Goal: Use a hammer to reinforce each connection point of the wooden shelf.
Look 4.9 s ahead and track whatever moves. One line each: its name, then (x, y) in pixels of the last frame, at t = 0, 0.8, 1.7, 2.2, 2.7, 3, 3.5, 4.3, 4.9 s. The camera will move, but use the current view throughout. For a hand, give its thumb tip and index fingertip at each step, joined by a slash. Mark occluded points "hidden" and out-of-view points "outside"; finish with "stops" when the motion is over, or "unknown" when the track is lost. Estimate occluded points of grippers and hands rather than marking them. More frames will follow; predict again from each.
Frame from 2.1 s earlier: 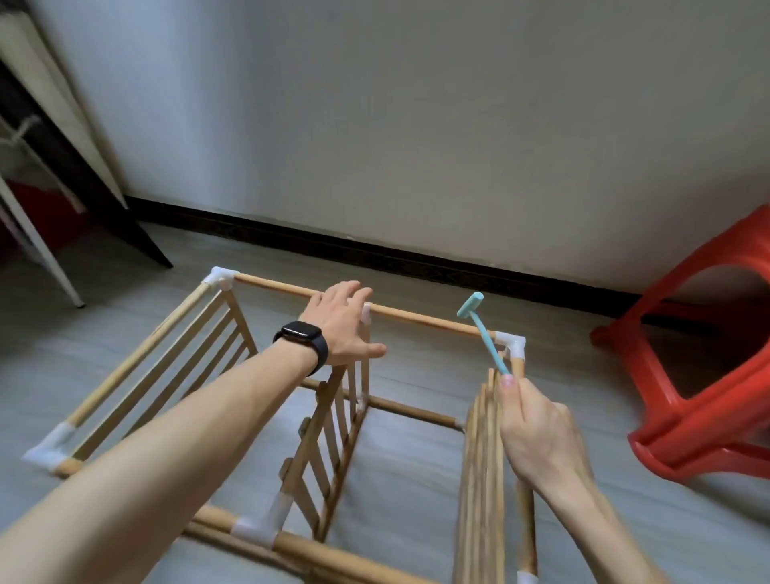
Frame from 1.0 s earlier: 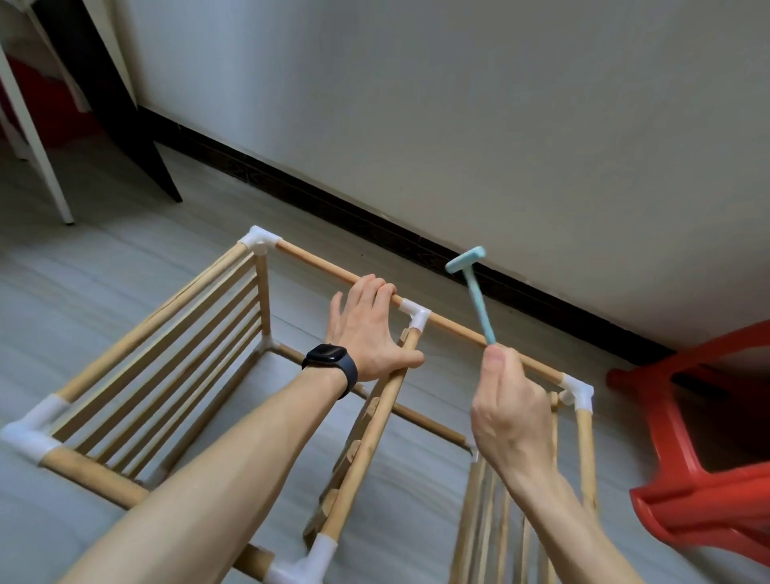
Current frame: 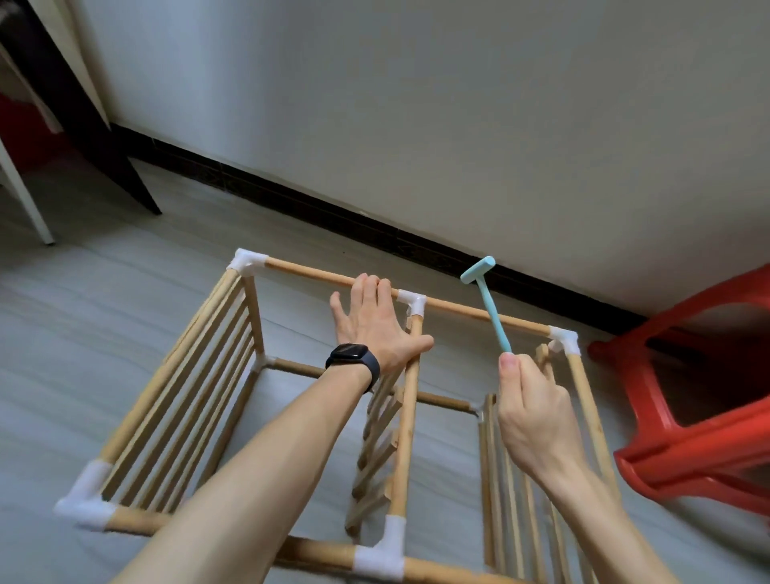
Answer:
light blue plastic hammer: (490, 303) (275, 307) (250, 266) (382, 373) (408, 373) (428, 324) (344, 428) (302, 503) (527, 376)
three-tier wooden shelf: (379, 440) (379, 420) (354, 424) (365, 444) (395, 435) (419, 384) (432, 386) (438, 381) (445, 393)
left hand: (426, 337)/(387, 282) (243, 335)/(226, 285) (244, 330)/(250, 310) (251, 316)/(230, 284) (220, 395)/(216, 345) (274, 383)/(277, 336) (277, 508)/(267, 391) (275, 486)/(268, 384) (275, 468)/(268, 380)
right hand: (505, 353)/(502, 392) (298, 345)/(309, 378) (270, 303)/(277, 333) (393, 423)/(390, 449) (430, 421)/(416, 431) (454, 354)/(446, 370) (386, 490)/(390, 531) (354, 555)/(372, 566) (519, 421)/(486, 449)

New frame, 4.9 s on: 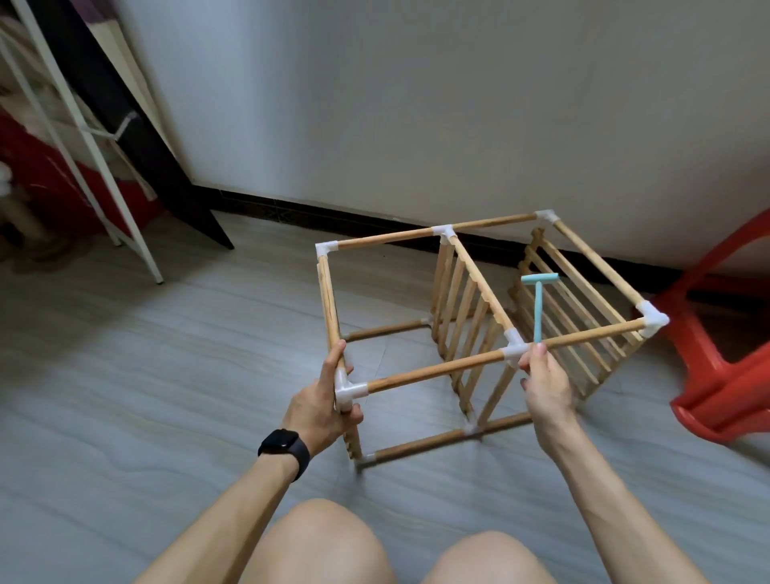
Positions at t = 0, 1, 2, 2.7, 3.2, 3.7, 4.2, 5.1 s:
light blue plastic hammer: (539, 308) (453, 335) (465, 305) (605, 354) (518, 394) (619, 383) (681, 440) (759, 438)
three-tier wooden shelf: (475, 331) (459, 333) (456, 348) (456, 347) (452, 345) (429, 371) (430, 374) (428, 363)
left hand: (355, 406)/(342, 338) (304, 247)/(304, 235) (436, 385)/(447, 339) (458, 376)/(483, 328) (459, 375)/(482, 329) (418, 422)/(441, 356) (573, 440)/(622, 357) (587, 419)/(603, 373)
right hand: (538, 344)/(515, 370) (473, 371)/(460, 391) (484, 331)/(478, 355) (582, 413)/(580, 430) (545, 424)/(552, 443) (648, 429)/(658, 474) (713, 502)/(716, 548) (762, 511)/(731, 525)

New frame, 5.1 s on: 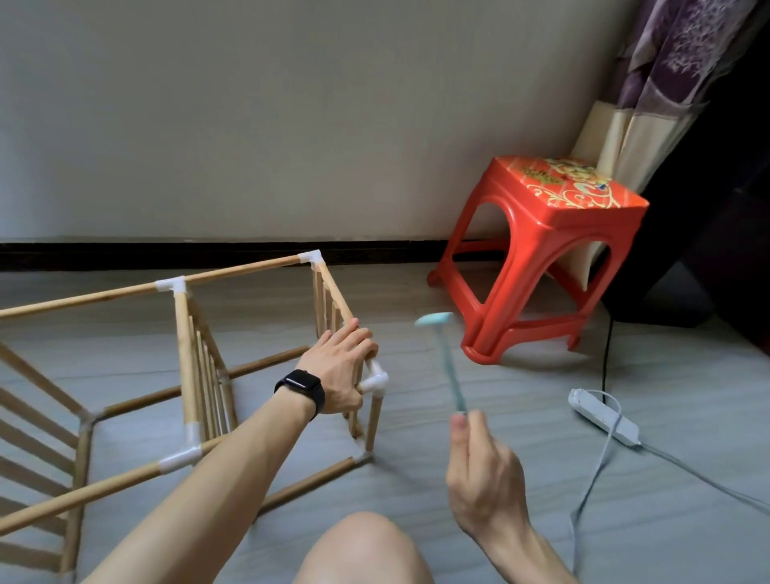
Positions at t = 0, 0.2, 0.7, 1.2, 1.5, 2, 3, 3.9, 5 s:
light blue plastic hammer: (449, 361) (424, 367) (413, 346) (354, 303) (338, 280) (338, 292) (212, 301) (165, 260) outside
three-tier wooden shelf: (207, 391) (202, 394) (174, 446) (166, 418) (171, 422) (170, 430) (157, 433) (156, 433) (153, 413)
left hand: (368, 388)/(376, 343) (369, 391)/(375, 344) (361, 462)/(365, 407) (340, 329)/(283, 282) (338, 323)/(285, 288) (336, 323)/(288, 287) (164, 360)/(114, 307) (170, 340)/(125, 299) outside
right hand: (452, 415)/(447, 433) (441, 420)/(443, 439) (437, 383)/(449, 417) (378, 330)/(389, 357) (361, 298)/(374, 323) (357, 300)/(362, 320) (241, 319)/(256, 350) (189, 293)/(197, 318) (13, 331)/(44, 355)

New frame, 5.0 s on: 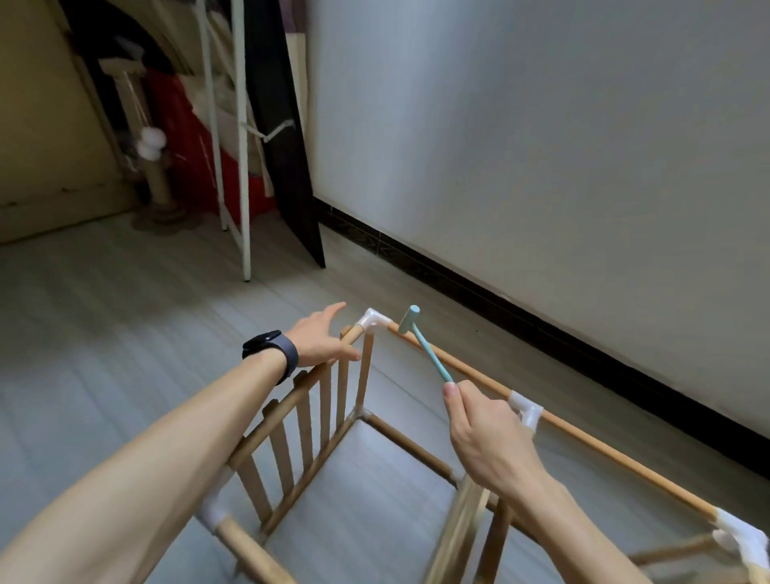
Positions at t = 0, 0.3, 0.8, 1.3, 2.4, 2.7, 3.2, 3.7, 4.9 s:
light blue plastic hammer: (427, 347) (397, 310) (384, 322) (465, 413) outside outside outside outside outside
three-tier wooden shelf: (463, 512) (459, 471) (452, 472) (468, 507) (589, 541) (585, 525) (588, 524) (589, 550) (630, 511)
left hand: (358, 356)/(345, 305) (358, 354)/(365, 349) (359, 351)/(364, 350) (361, 362)/(368, 356) outside/(447, 512) outside/(439, 521) outside/(432, 513) (485, 515)/(448, 444) (737, 549)/(669, 448)
right hand: (447, 381)/(449, 416) (413, 342)/(417, 375) (403, 342)/(405, 372) (493, 452)/(488, 484) outside outside outside outside outside

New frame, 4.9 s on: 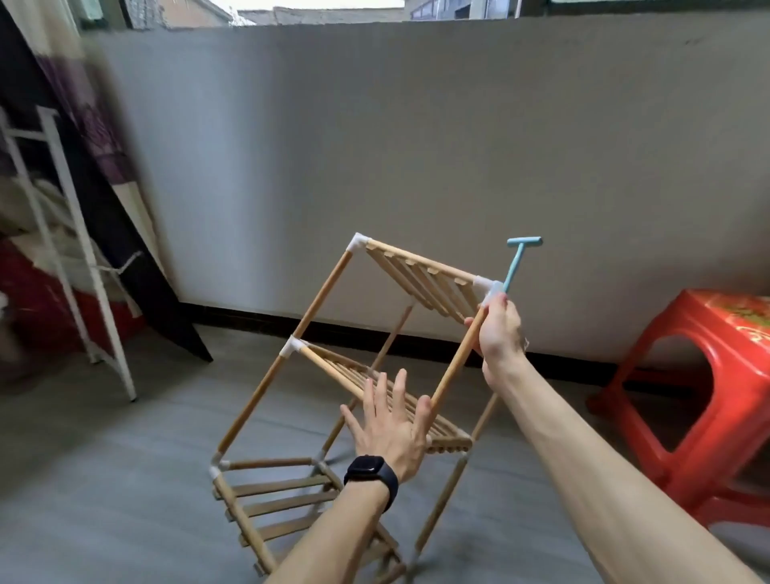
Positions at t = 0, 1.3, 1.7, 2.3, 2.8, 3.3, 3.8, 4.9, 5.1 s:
light blue plastic hammer: (515, 263) (498, 337) (499, 353) (585, 293) (466, 366) (383, 378) (402, 328) (439, 357) (437, 368)
three-tier wooden shelf: (379, 403) (368, 438) (358, 422) (350, 426) (336, 411) (320, 416) (324, 406) (313, 421) (314, 419)
left hand: (423, 396)/(401, 368) (410, 373)/(405, 344) (455, 375)/(435, 329) (433, 385)/(426, 328) (370, 349)/(371, 336) (318, 354)/(300, 315) (262, 347)/(257, 316) (384, 333)/(376, 342) (385, 330)/(375, 339)
right hand: (505, 292)/(479, 303) (498, 375)/(471, 389) (529, 397)/(549, 435) (546, 369)/(548, 402) (501, 402)/(516, 438) (413, 392)/(424, 429) (435, 367)/(445, 409) (477, 369)/(485, 399) (473, 381)/(475, 415)

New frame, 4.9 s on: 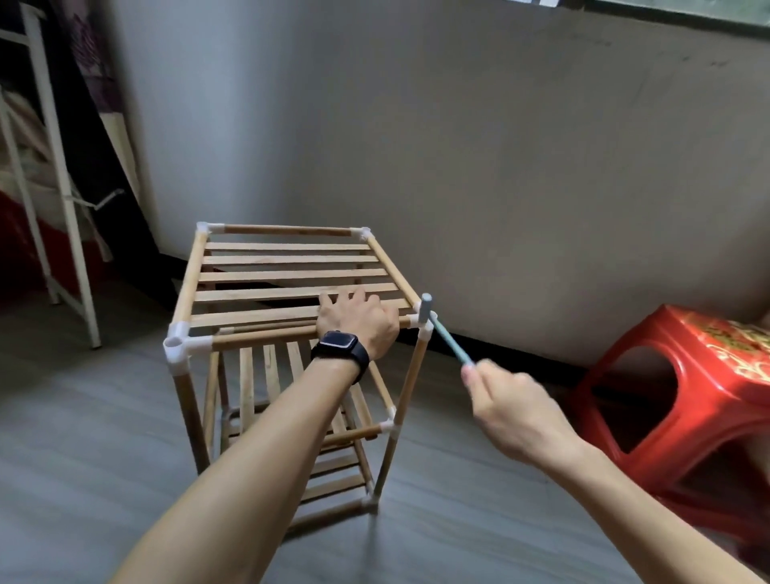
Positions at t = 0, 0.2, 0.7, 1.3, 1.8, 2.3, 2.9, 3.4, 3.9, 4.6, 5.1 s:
light blue plastic hammer: (444, 334) (439, 344) (432, 336) (397, 325) (420, 321) (445, 326) (560, 248) (465, 300) (429, 334) (417, 235) (376, 300)
three-tier wooden shelf: (301, 385) (303, 383) (323, 371) (320, 375) (323, 369) (326, 368) (328, 366) (324, 370) (308, 363) (300, 363) (300, 364)
left hand: (385, 305)/(373, 314) (386, 302)/(373, 311) (334, 292)/(342, 270) (329, 308)/(301, 273) (350, 310)/(289, 271) (303, 277)/(299, 245) (388, 293)/(374, 298) (384, 295)/(372, 297) (303, 280)/(296, 257) (306, 292)/(295, 266) (306, 296)/(317, 294)
right hand: (481, 350)/(485, 380) (475, 361)/(472, 395) (465, 370)/(481, 411) (433, 346)/(433, 381) (444, 356)/(445, 396) (471, 355)/(475, 399) (525, 309)/(515, 345) (490, 341)/(483, 377) (465, 364)/(485, 408) (423, 302)/(416, 346) (405, 334)/(403, 380)

